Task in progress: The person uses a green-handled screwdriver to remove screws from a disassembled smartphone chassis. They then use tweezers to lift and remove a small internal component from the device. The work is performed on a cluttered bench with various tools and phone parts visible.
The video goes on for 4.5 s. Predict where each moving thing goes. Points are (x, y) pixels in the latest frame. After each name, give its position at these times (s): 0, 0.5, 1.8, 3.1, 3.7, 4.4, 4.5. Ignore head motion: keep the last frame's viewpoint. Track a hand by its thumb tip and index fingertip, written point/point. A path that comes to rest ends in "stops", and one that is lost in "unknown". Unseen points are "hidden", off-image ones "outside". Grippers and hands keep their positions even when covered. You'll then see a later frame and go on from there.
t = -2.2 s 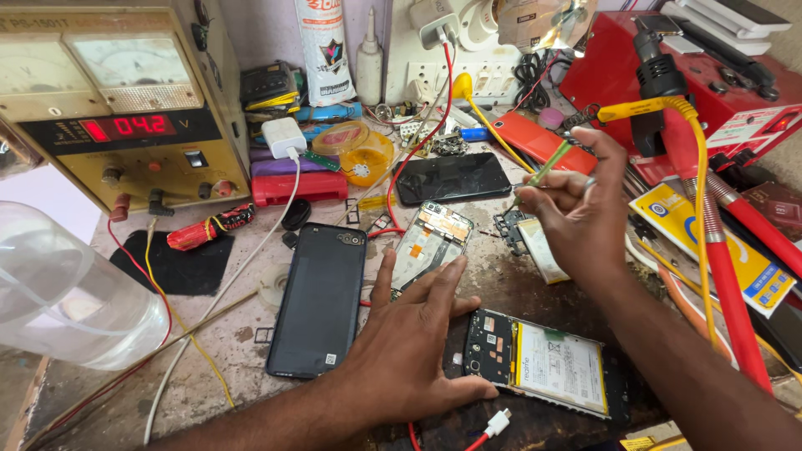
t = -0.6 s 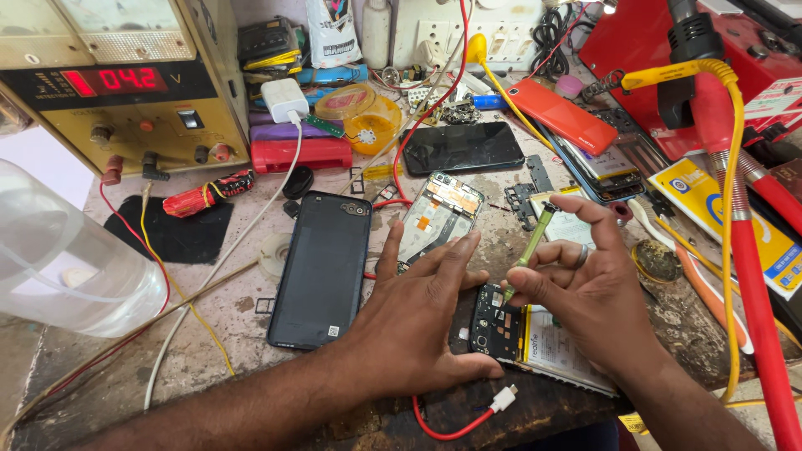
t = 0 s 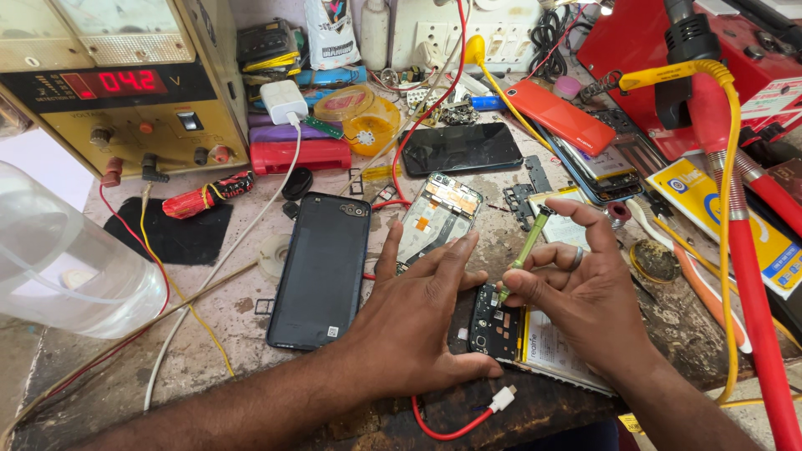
green-handled screwdriver: (524, 253) (526, 253) (526, 254) (520, 303) (525, 285) (525, 295) (524, 297)
left hand: (498, 379)/(467, 228) (494, 381)/(479, 267) (491, 380)/(485, 339) (490, 378)/(470, 334) (489, 377)/(483, 315) (479, 370)/(486, 289) (478, 368)/(479, 279)
right hand: (516, 280)/(550, 208) (517, 280)/(554, 207) (519, 278)/(557, 209) (523, 318)/(538, 271) (511, 318)/(553, 264) (509, 326)/(556, 276) (508, 325)/(555, 277)

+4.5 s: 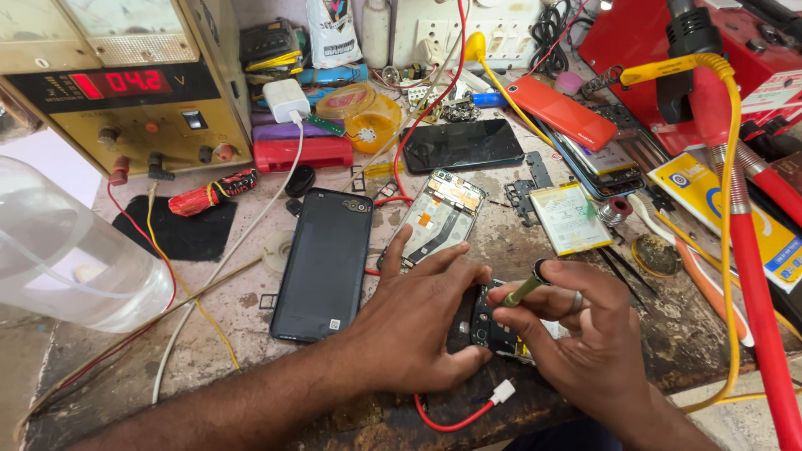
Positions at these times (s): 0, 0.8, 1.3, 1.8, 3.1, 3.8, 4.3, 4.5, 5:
green-handled screwdriver: (523, 291) (629, 233) (607, 317) (616, 341) (622, 371) (611, 380) (648, 303) (631, 270) (658, 291)
open smartphone chassis with yellow-edged Realme battery: (533, 333) (546, 333) (556, 337) (554, 289) (563, 291) (535, 299) (515, 330) (529, 338) (530, 331)
left hand: (479, 361)/(478, 273) (497, 370)/(474, 250) (505, 377)/(484, 270) (500, 274)/(510, 254) (503, 286)/(532, 262) (485, 249)/(491, 237) (508, 263)/(506, 255) (540, 271)/(542, 265) (556, 277)/(553, 276)
right hand: (507, 319)/(553, 270) (584, 271)/(609, 216) (577, 395)/(591, 303) (564, 319)/(612, 271) (595, 321)/(639, 297) (543, 371)/(593, 289) (592, 297)/(576, 275) (582, 293)/(560, 276) (587, 311)/(574, 288)

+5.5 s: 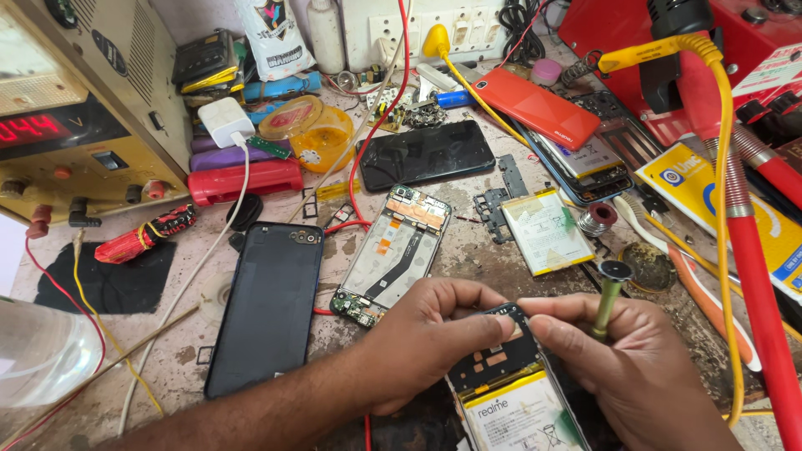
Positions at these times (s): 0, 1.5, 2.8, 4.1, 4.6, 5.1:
green-handled screwdriver: (605, 307) (532, 287) hidden hidden hidden hidden
open smartphone chassis with yellow-edged Realme battery: (514, 401) (527, 377) (517, 362) stops
black tweezers: (593, 277) (593, 277) (618, 263) (617, 247) (615, 250) (610, 248)
left hand: (509, 326)/(519, 326) (492, 312)/(499, 312) stops
right hand: (544, 330)/(532, 314) (616, 321)/(612, 282) (587, 274)/(611, 218) (547, 281)/(586, 244) (534, 284)/(581, 249) (531, 285)/(575, 253)

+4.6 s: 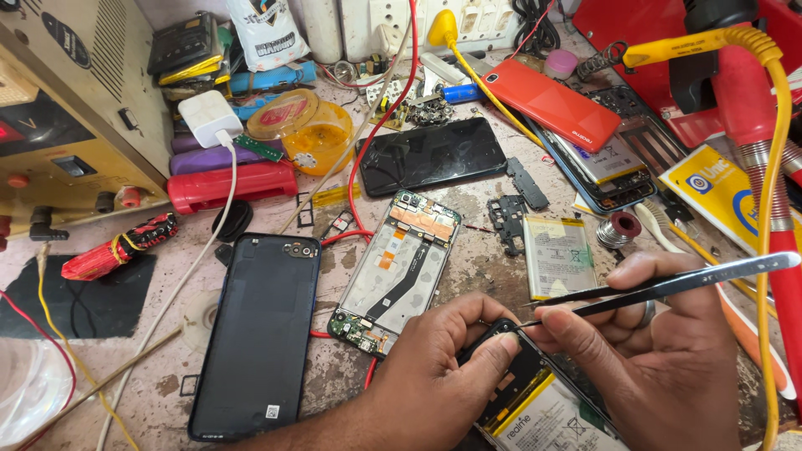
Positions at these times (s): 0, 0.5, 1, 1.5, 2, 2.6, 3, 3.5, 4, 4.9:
black tweezers: (664, 287) (658, 284) (657, 288) (649, 319) (657, 287) (657, 288) (653, 289) (642, 293) (617, 295) (661, 304)
right hand: (563, 317)/(619, 280) (558, 317)/(611, 283) (548, 328)/(596, 290) (535, 339)/(564, 324) (562, 321)/(586, 290) (564, 320)/(594, 291) (555, 324)/(587, 299) (534, 329)/(562, 310) (519, 329)/(547, 309) (542, 333)/(575, 310)

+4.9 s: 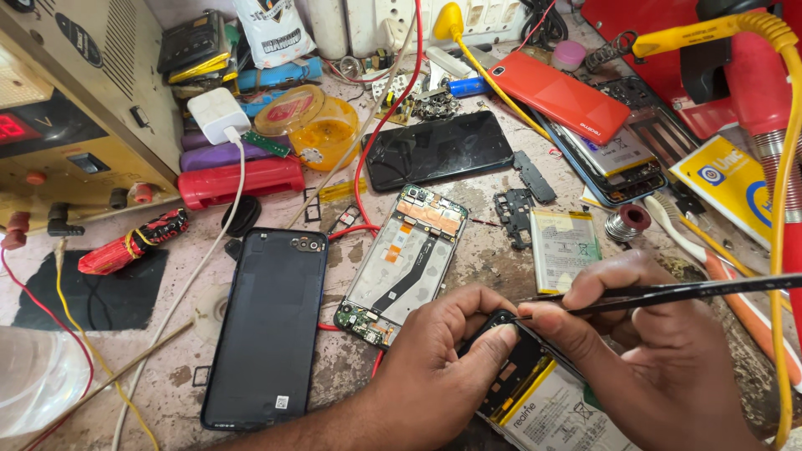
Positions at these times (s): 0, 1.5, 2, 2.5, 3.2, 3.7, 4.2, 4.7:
open smartphone chassis with yellow-edged Realme battery: (546, 398) (540, 403) (547, 401) (545, 397) (557, 427) (522, 387) (505, 366) (508, 367)
black tweezers: (664, 294) (620, 333) (690, 290) (695, 283) (627, 319) (670, 423) stops
left hand: (511, 336)/(521, 333) (512, 334)/(517, 333) (512, 337)/(522, 331) (516, 341)/(524, 330) (525, 364)/(553, 356) (492, 283)/(518, 291) (459, 251)/(518, 245) (472, 267)/(532, 243)
right hand: (545, 325)/(578, 302) (525, 325)/(549, 311) (546, 324)/(574, 297) (570, 305)/(588, 269) (608, 360)/(615, 318) (588, 393)/(550, 354) (539, 374)/(504, 333) (536, 376)/(501, 335)

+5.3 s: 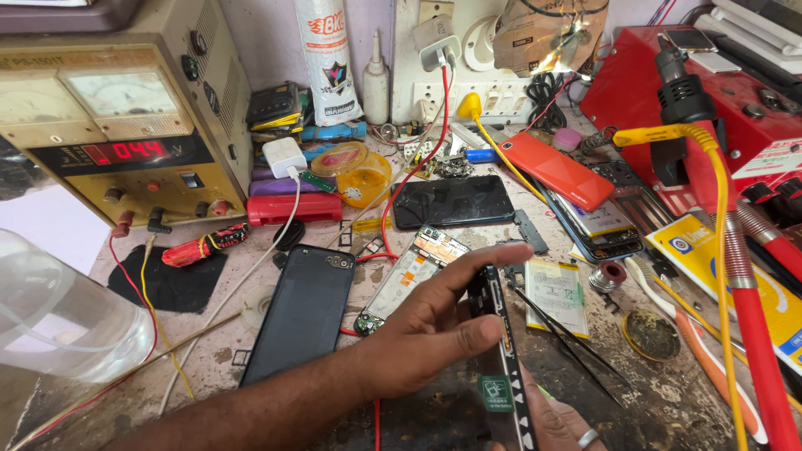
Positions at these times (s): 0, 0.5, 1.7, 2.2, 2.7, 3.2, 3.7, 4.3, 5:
green-handled screwdriver: hidden hidden hidden hidden (578, 339) (615, 326) (622, 328) stops
open smartphone chassis with yellow-edged Realme battery: (501, 370) (522, 376) (535, 378) (492, 375) (472, 426) (477, 431) (480, 419) (522, 370) (534, 419)
left hand: (500, 329)/(525, 253) (497, 295)/(519, 276) (500, 318)/(533, 286) (477, 283)/(500, 279) (498, 347)/(493, 338) (534, 360)/(526, 366) (502, 327)/(506, 337) outside/(494, 311) outside/(544, 410)
right hand: (521, 394)/(496, 356) (548, 416)/(518, 371) (569, 444)/(538, 389) (601, 398)/(604, 368) (620, 378)/(623, 358) (608, 354)/(626, 337) (561, 371)/(570, 340) (587, 378)/(570, 364) (610, 437)/(619, 400)

